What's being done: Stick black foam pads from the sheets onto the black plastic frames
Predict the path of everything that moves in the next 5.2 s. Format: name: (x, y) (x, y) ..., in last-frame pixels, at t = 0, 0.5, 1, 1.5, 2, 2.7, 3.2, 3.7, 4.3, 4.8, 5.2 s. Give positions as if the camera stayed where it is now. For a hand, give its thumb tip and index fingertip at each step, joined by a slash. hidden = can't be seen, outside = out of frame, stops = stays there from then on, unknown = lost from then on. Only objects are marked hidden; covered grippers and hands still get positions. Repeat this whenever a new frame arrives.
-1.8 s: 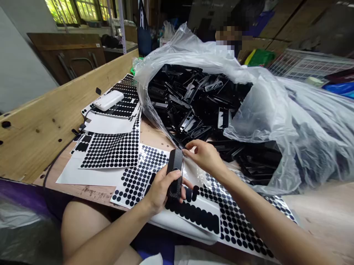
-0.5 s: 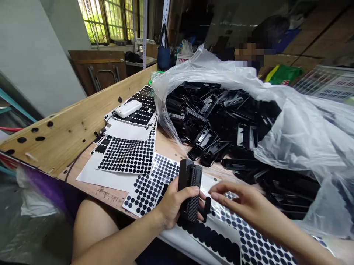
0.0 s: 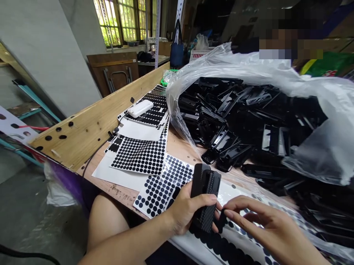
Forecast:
stack of black textured plastic frames: (205, 198) (206, 197) (206, 195) (206, 196) (206, 196) (205, 195) (209, 198) (211, 184) (202, 187) stops
oblong black foam pad: (222, 219) (232, 187) (226, 184) (223, 184) (221, 184) (220, 183) (226, 186) hidden hidden hidden hidden
round black foam pad: hidden hidden hidden hidden hidden hidden hidden hidden hidden (238, 187) (234, 194)
left hand: (220, 195)/(212, 192) (207, 184)/(219, 201) (205, 183)/(222, 203) (204, 183)/(221, 206) (205, 183)/(222, 204) (207, 183)/(221, 205) (212, 184)/(222, 200) (206, 174)/(207, 173) (209, 176)/(216, 194) stops
right hand: (222, 211)/(221, 214) (235, 178)/(233, 186) (228, 178)/(227, 186) (225, 179)/(225, 187) (223, 177)/(224, 184) (223, 180)/(222, 181) (218, 183)/(210, 170) (235, 196)/(220, 196) (244, 188)/(240, 192) (241, 186)/(238, 189) (231, 190)/(233, 199)

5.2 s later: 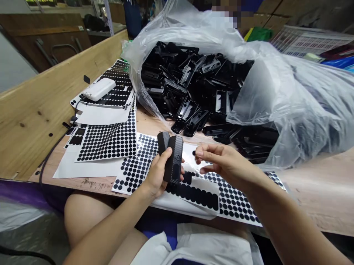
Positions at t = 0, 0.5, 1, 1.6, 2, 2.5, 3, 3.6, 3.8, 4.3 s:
stack of black textured plastic frames: (171, 158) (172, 157) (172, 158) (171, 158) (167, 157) (170, 156) (165, 152) stops
black textured plastic frame: (184, 112) (184, 112) (184, 112) (184, 110) (205, 99) (196, 182) (175, 165) (179, 165) stops
round black foam pad: (194, 153) (179, 157) (178, 159) hidden hidden hidden hidden hidden hidden hidden
round black foam pad: hidden hidden hidden hidden hidden hidden hidden (207, 160) (192, 159) (182, 162)
left hand: (172, 146)/(181, 159) (173, 147)/(181, 157) (174, 147)/(179, 159) (180, 152)/(181, 161) (168, 144)/(176, 153) (171, 144)/(178, 155) (180, 152)/(180, 151) stops
right hand: (191, 150)/(194, 157) (176, 158)/(182, 163) (175, 157)/(181, 164) (178, 115)/(186, 118) (204, 105)/(208, 112) (196, 149)/(198, 160) (203, 152)/(205, 156) (204, 159)/(210, 164) (193, 158)/(198, 164) (178, 163)/(186, 166)

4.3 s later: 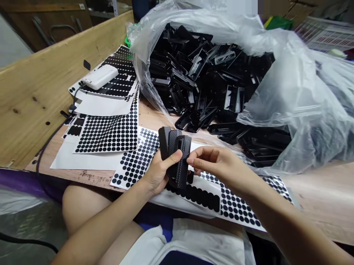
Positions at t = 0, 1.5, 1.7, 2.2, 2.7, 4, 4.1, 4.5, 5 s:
black textured plastic frame: hidden hidden hidden hidden hidden hidden hidden (201, 107) (214, 94)
left hand: (185, 149)/(181, 148) (185, 149)/(187, 154) (184, 150)/(186, 153) (183, 150)/(186, 153) (182, 150)/(185, 154) (203, 166)/(196, 166) (202, 164)/(195, 165) (191, 154)/(185, 158) (189, 152)/(184, 157)
right hand: (182, 162)/(189, 165) (194, 143)/(196, 150) (192, 143)/(193, 148) (189, 144)/(192, 148) (189, 146)/(191, 135) unknown

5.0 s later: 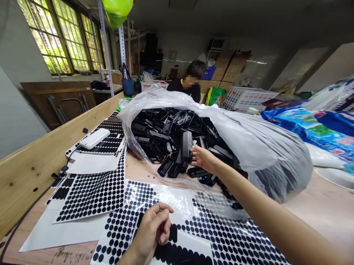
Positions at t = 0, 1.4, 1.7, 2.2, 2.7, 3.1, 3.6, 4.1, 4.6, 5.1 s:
black textured plastic frame: (186, 147) (164, 213) (164, 211) (165, 212) (166, 212) (167, 212) (167, 212) (166, 213) (168, 212) (161, 209)
round black foam pad: hidden hidden hidden (194, 201) (170, 209) (169, 209) (168, 210) (167, 209) (171, 211) hidden
left hand: (171, 206)/(171, 211) (165, 203)/(170, 211) (164, 202)/(173, 215) (164, 198)/(173, 214) (166, 200)/(173, 210) stops
right hand: (184, 150)/(183, 151) (196, 198)/(196, 203) (198, 201)/(196, 204) (192, 202)/(197, 206) (167, 208)/(174, 212) (165, 210)/(173, 213) (165, 213)/(174, 214) (163, 213)/(173, 215) (170, 211)/(177, 217) (178, 220)/(178, 225)

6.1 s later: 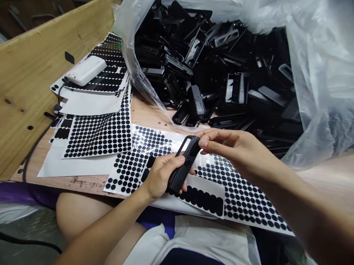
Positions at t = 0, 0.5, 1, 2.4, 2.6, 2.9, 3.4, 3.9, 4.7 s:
black textured plastic frame: (183, 163) (182, 165) (182, 165) (172, 153) (173, 154) (173, 154) (172, 153) (172, 153) (169, 151)
black textured plastic frame: (197, 101) (197, 101) (197, 101) (179, 155) (179, 157) (180, 156) (180, 156) (180, 156) (176, 152)
round black foam pad: hidden hidden hidden hidden (210, 155) (191, 159) (185, 157) (183, 157) (178, 153)
left hand: (185, 154)/(190, 169) (185, 154)/(190, 171) (184, 154)/(189, 170) (185, 149)/(183, 151) (180, 144)/(182, 152) (180, 144)/(181, 151) (180, 145)/(180, 147) (178, 145)/(180, 148) (173, 141)/(178, 148)
right hand: (196, 143)/(199, 148) (195, 142)/(197, 148) (197, 143)/(196, 146) (212, 152)/(211, 155) (212, 153)/(214, 155) (193, 157)/(198, 162) (182, 158)/(188, 160) (180, 157)/(188, 163) (186, 151)/(190, 156)

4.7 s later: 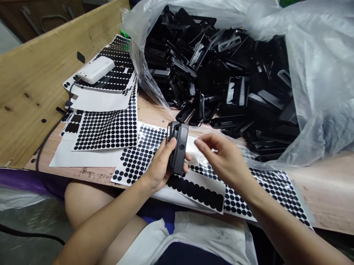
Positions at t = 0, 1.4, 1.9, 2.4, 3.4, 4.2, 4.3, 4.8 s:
black textured plastic frame: (173, 146) (181, 152) (181, 152) (181, 153) (169, 146) (167, 142) stops
black textured plastic frame: (179, 149) (187, 160) (187, 161) (186, 161) (176, 148) (175, 142) stops
black textured plastic frame: (199, 107) (199, 107) (199, 107) (199, 107) (209, 120) (189, 159) (189, 158) (187, 157)
left hand: (178, 136)/(181, 143) (188, 150)/(190, 150) (188, 150)/(191, 150) (188, 150)/(190, 150) (179, 138)/(180, 139) (189, 146)/(186, 146) (189, 146)/(186, 148) (186, 141)/(185, 144)
right hand: (189, 146)/(193, 151) (206, 140)/(207, 146) (204, 141)/(204, 145) (202, 140)/(203, 145) (225, 120)/(218, 128) (198, 168)/(198, 171) (207, 163)/(207, 168) (208, 159)/(212, 162)

